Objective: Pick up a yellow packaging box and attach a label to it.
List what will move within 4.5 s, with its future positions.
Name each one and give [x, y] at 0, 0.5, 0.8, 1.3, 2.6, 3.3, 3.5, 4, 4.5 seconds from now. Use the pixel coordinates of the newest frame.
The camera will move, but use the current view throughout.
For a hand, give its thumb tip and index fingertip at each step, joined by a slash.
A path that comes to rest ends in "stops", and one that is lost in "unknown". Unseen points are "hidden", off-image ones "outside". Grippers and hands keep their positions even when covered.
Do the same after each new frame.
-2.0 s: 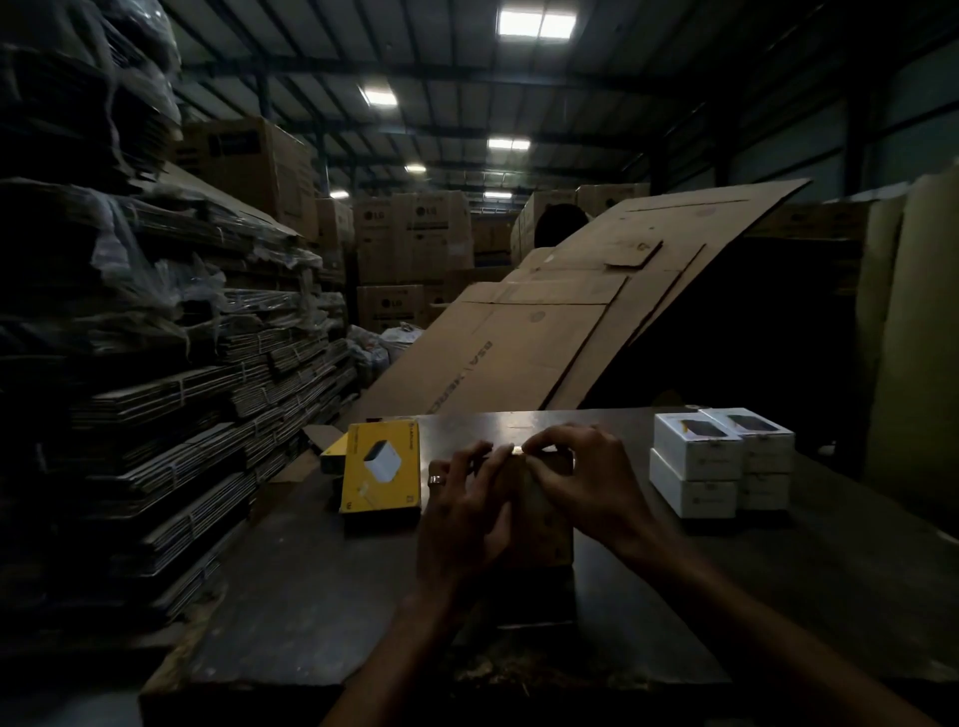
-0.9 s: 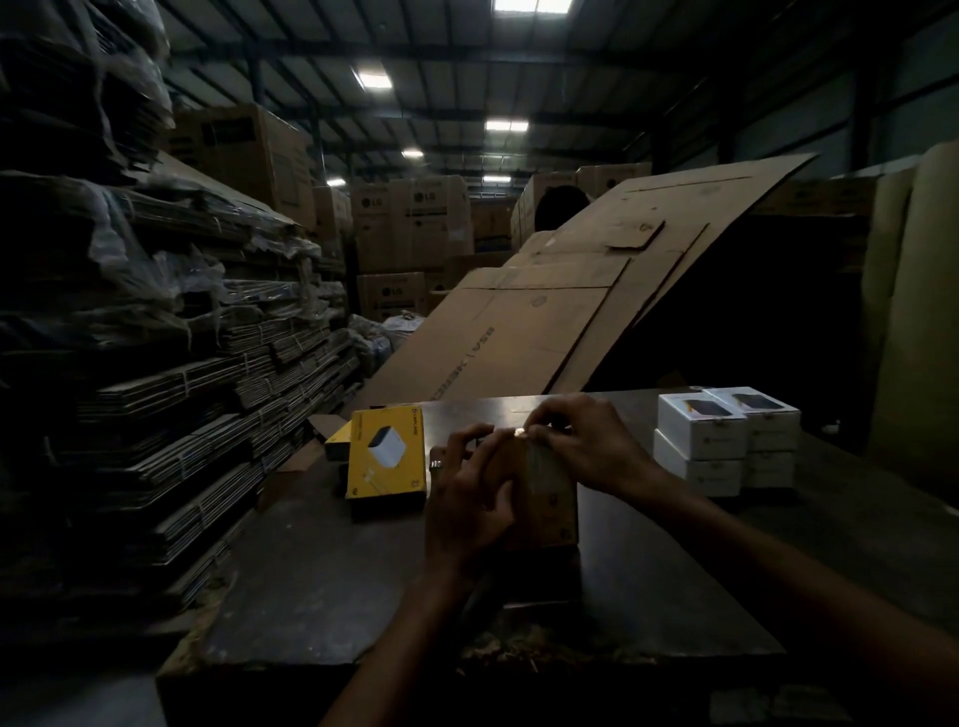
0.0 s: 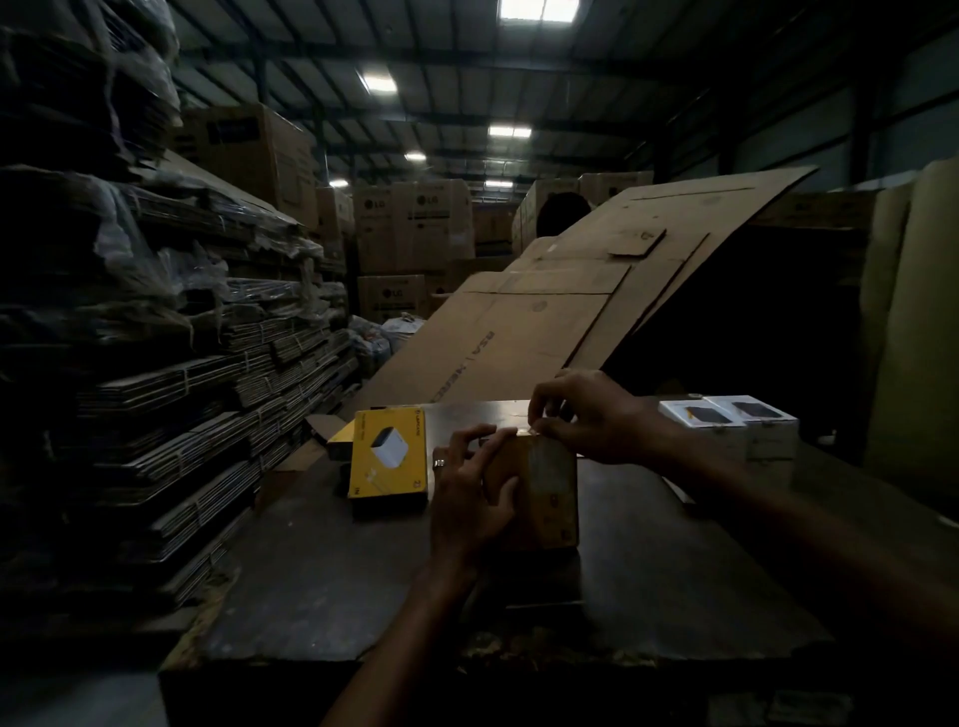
yellow packaging box: [535, 493] [534, 490] [533, 490] [532, 489] [532, 491] [535, 492] [537, 491] [541, 493] [553, 505]
left hand: [512, 479]/[507, 425] [513, 467]/[506, 422] [509, 463]/[505, 421] [516, 465]/[506, 424] [507, 485]/[505, 429] [503, 485]/[507, 430] [505, 489]/[505, 430] [518, 500]/[514, 445] [542, 501]/[499, 464]
right hand: [536, 422]/[531, 421] [529, 429]/[517, 431] [519, 428]/[516, 431] [515, 423]/[526, 429] [546, 492]/[536, 436] [550, 492]/[526, 413] [547, 503]/[542, 416] [557, 465]/[570, 423] [587, 485]/[606, 469]

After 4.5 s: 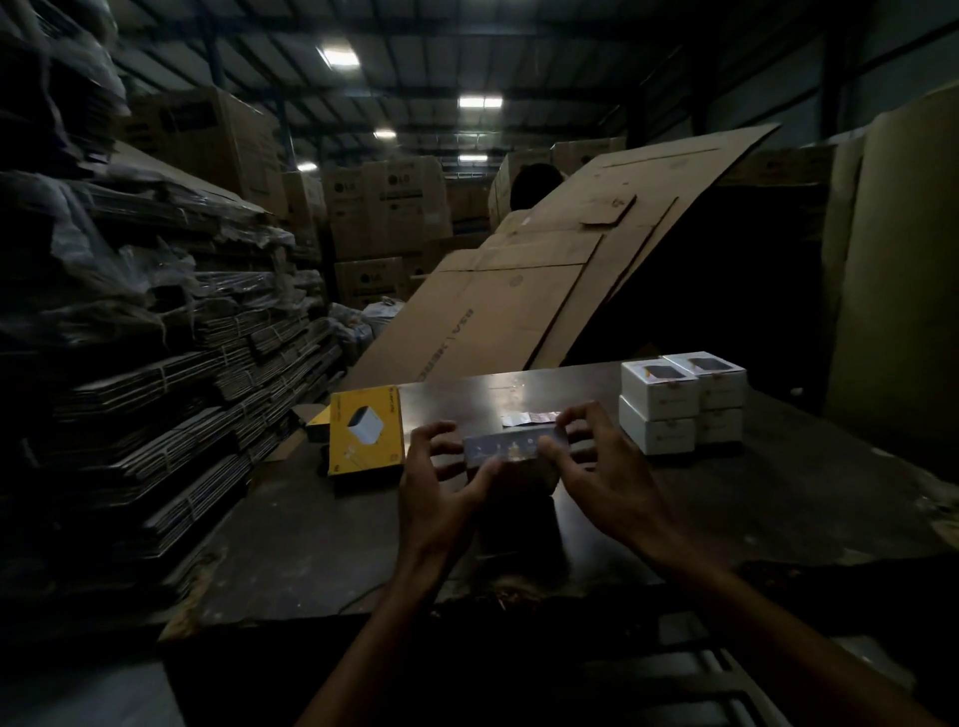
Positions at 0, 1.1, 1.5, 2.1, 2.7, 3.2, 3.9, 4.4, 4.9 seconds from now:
yellow packaging box: [511, 462] [592, 440] [595, 435] [593, 434] stops
stack of white boxes: [682, 402] [682, 402] [682, 402] [682, 402] [682, 402] [682, 402] [678, 403] [687, 405] [720, 405]
left hand: [501, 459]/[461, 429] [583, 481]/[561, 447] [584, 470]/[565, 437] [582, 469]/[564, 436] [578, 467]/[570, 440] [667, 456]/[627, 413] [666, 436]/[640, 413] [678, 434]/[651, 416] [719, 429]/[691, 416]
right hand: [542, 441]/[559, 425] [630, 460]/[623, 447] [634, 451]/[627, 445] [637, 452]/[624, 447] [636, 438]/[625, 428] [703, 452]/[711, 449] [721, 436]/[714, 408] [738, 437]/[728, 409] [784, 436]/[779, 405]

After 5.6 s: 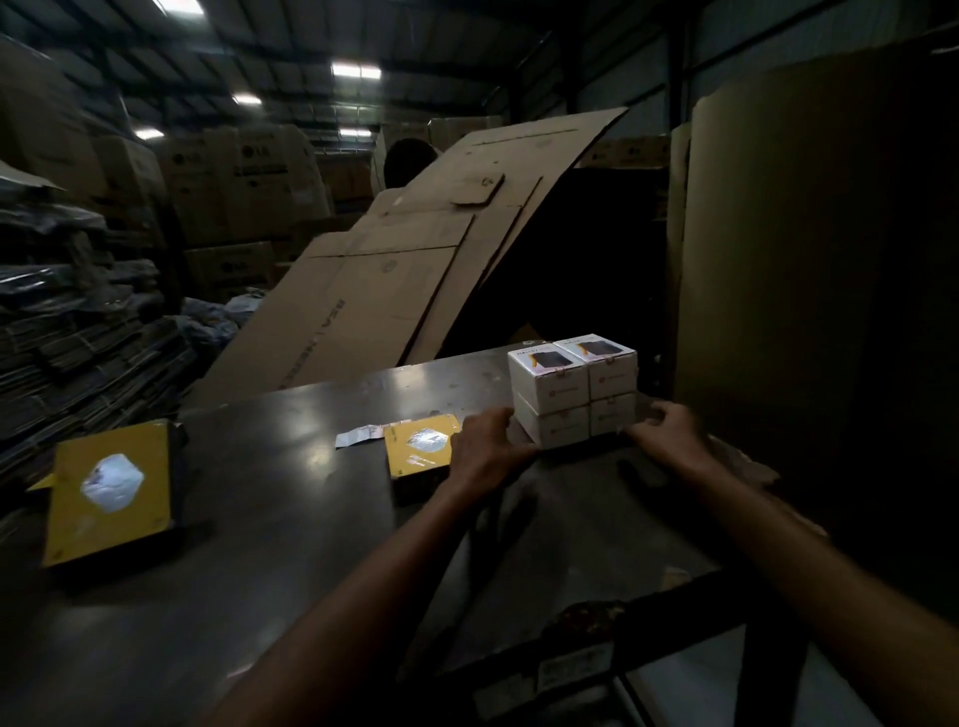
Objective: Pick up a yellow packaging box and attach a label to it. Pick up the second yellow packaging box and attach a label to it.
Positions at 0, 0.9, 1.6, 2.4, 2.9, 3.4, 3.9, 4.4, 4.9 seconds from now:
yellow packaging box: [424, 450] [448, 447] stops
yellow packaging box: [112, 490] [112, 490] [112, 490] [119, 486] [142, 482] [204, 466] [266, 489] [282, 508] [281, 523]
left hand: [538, 444]/[513, 408] [438, 489]/[418, 451] [404, 500]/[384, 446] [97, 542]/[73, 514] [81, 538]/[76, 515] [176, 526]/[133, 473] [243, 541]/[238, 500] [224, 497]/[204, 437] [215, 516]/[190, 450]
right hand: [624, 435]/[646, 409] [486, 474]/[475, 442] [466, 472]/[461, 438] [161, 518]/[182, 488] [150, 518]/[182, 478] [174, 439]/[188, 452] [265, 484]/[262, 453] [285, 490]/[266, 436] [213, 514]/[223, 464]

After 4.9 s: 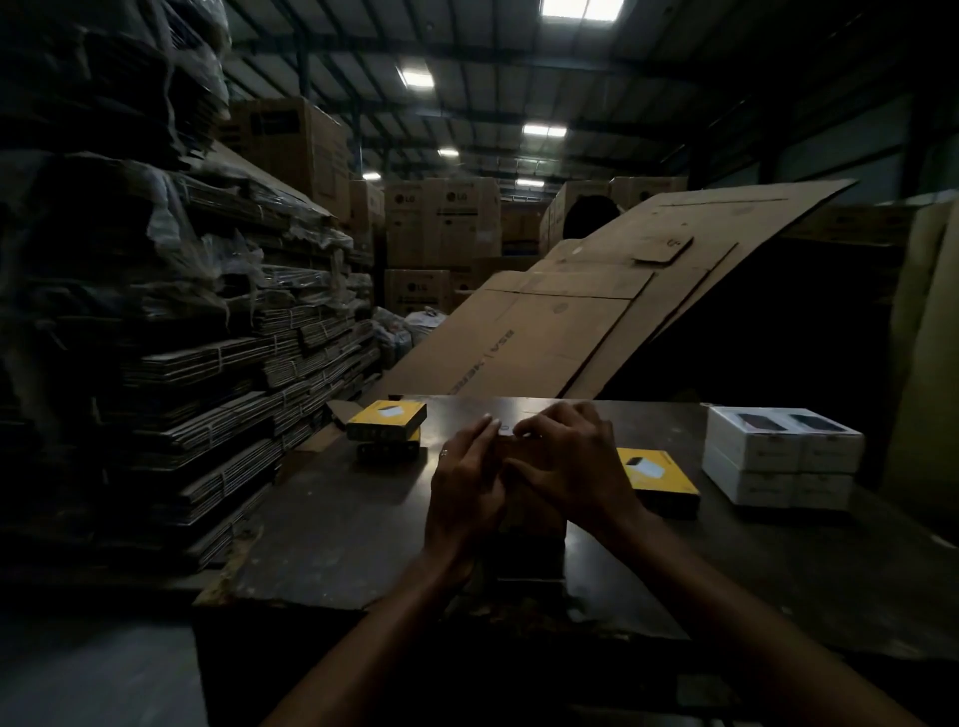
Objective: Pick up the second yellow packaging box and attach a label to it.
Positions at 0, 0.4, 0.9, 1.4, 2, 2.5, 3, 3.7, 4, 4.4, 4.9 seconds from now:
right hand: [509, 467]/[518, 435] [507, 447]/[519, 436] [513, 442]/[509, 427] [513, 441]/[510, 419] [515, 455]/[515, 436] [520, 457]/[515, 437] [519, 457]/[518, 440] [523, 452]/[504, 434] [515, 447]/[503, 435] stops

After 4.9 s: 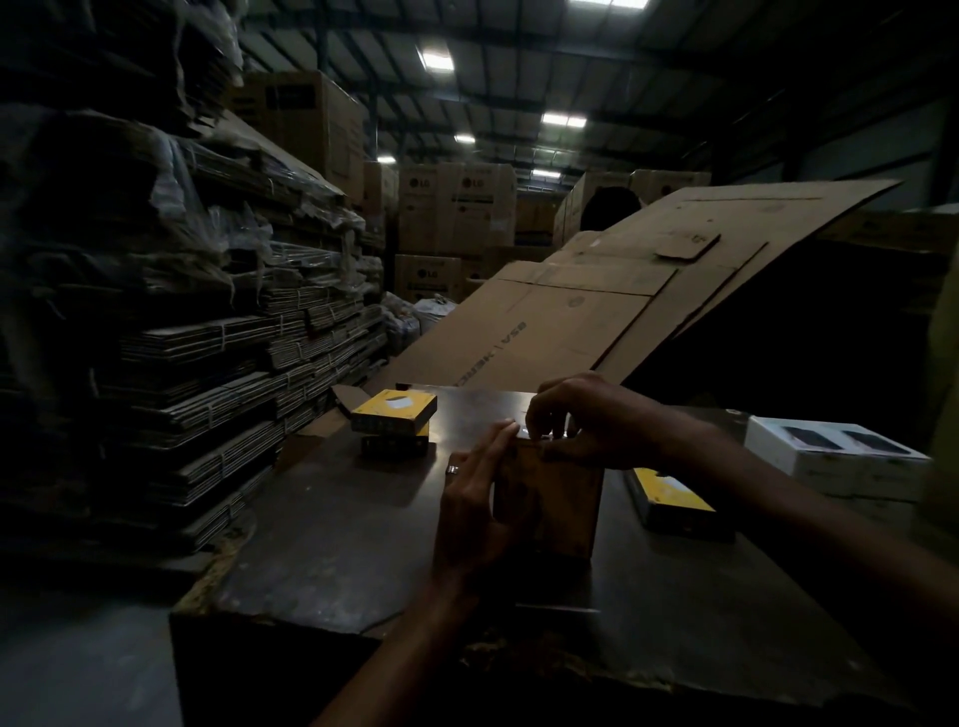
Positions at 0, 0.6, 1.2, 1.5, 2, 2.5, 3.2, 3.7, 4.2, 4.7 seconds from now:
right hand: [543, 447]/[532, 434] [551, 443]/[536, 439] [545, 447]/[539, 437] [545, 438]/[532, 435] [548, 430]/[537, 431] [557, 430]/[539, 429] [561, 410]/[555, 415] [570, 434]/[563, 429] [559, 446]/[548, 432] [554, 422]/[540, 426]

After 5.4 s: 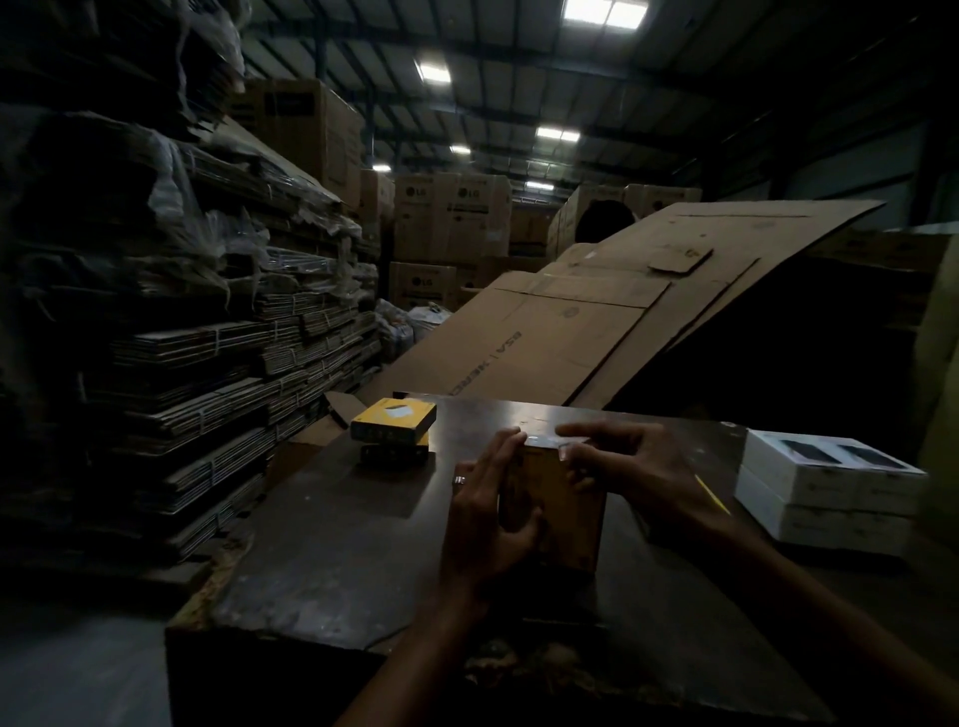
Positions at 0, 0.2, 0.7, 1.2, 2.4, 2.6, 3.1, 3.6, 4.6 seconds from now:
right hand: [566, 454]/[559, 432] [571, 449]/[565, 443] [567, 445]/[567, 420] [569, 443]/[569, 440] [560, 452]/[557, 445] [561, 451]/[560, 444] [556, 449]/[563, 404] [563, 457]/[564, 446] [568, 460]/[563, 441]

